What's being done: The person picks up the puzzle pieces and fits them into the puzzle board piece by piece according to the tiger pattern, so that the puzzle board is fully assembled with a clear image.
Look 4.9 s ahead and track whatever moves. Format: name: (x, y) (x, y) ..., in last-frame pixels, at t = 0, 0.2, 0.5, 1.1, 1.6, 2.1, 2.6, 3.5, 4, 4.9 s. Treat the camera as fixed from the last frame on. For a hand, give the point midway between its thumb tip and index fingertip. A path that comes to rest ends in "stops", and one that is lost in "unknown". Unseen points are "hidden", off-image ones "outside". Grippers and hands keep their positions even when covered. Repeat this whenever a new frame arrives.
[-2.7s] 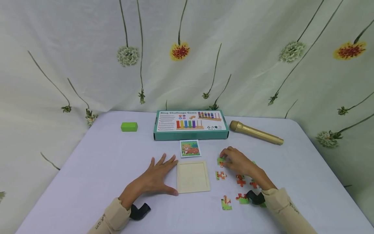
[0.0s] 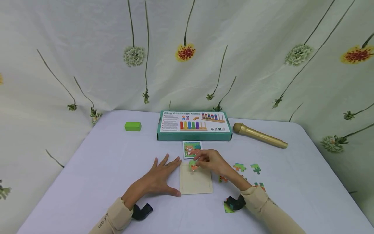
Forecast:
green and orange corner puzzle piece: (193, 166) (192, 167) (190, 168) (187, 170) stops
right hand: (187, 162) (186, 163) (185, 164) (181, 166) (181, 166) (181, 166) (181, 165) (206, 160) (225, 160) (234, 167)

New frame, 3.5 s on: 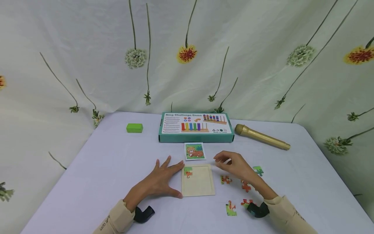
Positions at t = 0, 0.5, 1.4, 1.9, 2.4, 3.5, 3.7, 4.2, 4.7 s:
green and orange edge puzzle piece: (241, 169) (241, 169) (241, 169) (241, 168) (240, 165) (233, 162) (229, 161) (220, 162) (211, 165)
right hand: (208, 161) (227, 162) (236, 169) (235, 169) (235, 166) (227, 163) (223, 163) (214, 163) (206, 166)

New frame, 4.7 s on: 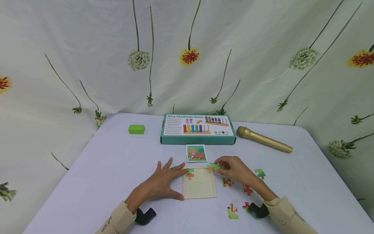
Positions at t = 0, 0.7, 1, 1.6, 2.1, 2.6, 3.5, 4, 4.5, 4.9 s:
green and orange edge puzzle piece: (213, 167) (206, 170) (204, 171) (200, 171) stops
right hand: (208, 168) (201, 170) (198, 171) (195, 172) stops

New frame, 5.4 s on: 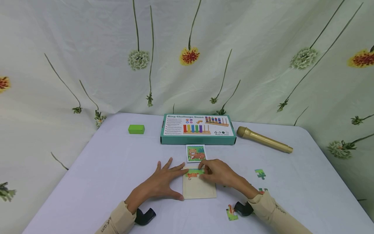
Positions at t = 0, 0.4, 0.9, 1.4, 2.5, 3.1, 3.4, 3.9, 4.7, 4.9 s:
green and teal corner puzzle piece: (261, 174) (261, 174) (261, 174) (261, 174) (261, 173) (261, 172) (261, 172) (261, 172) (254, 168) (250, 167)
right hand: (192, 173) (201, 171) (219, 166) (236, 166) (249, 175) (252, 173) (252, 172) (251, 171) (247, 167) (244, 166)

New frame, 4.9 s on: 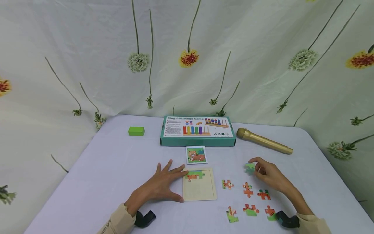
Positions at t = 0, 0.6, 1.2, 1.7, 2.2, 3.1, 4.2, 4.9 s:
green and teal corner puzzle piece: (250, 168) (241, 167) (229, 167) (224, 168) (219, 170) (212, 173) (207, 174) (206, 175)
right hand: (244, 167) (235, 167) (222, 167) (217, 167) (212, 169) (207, 171) (202, 173) (201, 174)

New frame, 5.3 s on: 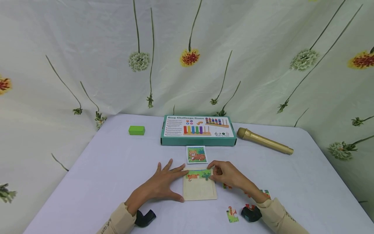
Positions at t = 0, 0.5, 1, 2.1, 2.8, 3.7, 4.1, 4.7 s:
right hand: (201, 174) (202, 174) (202, 175) (215, 173) (218, 182) stops

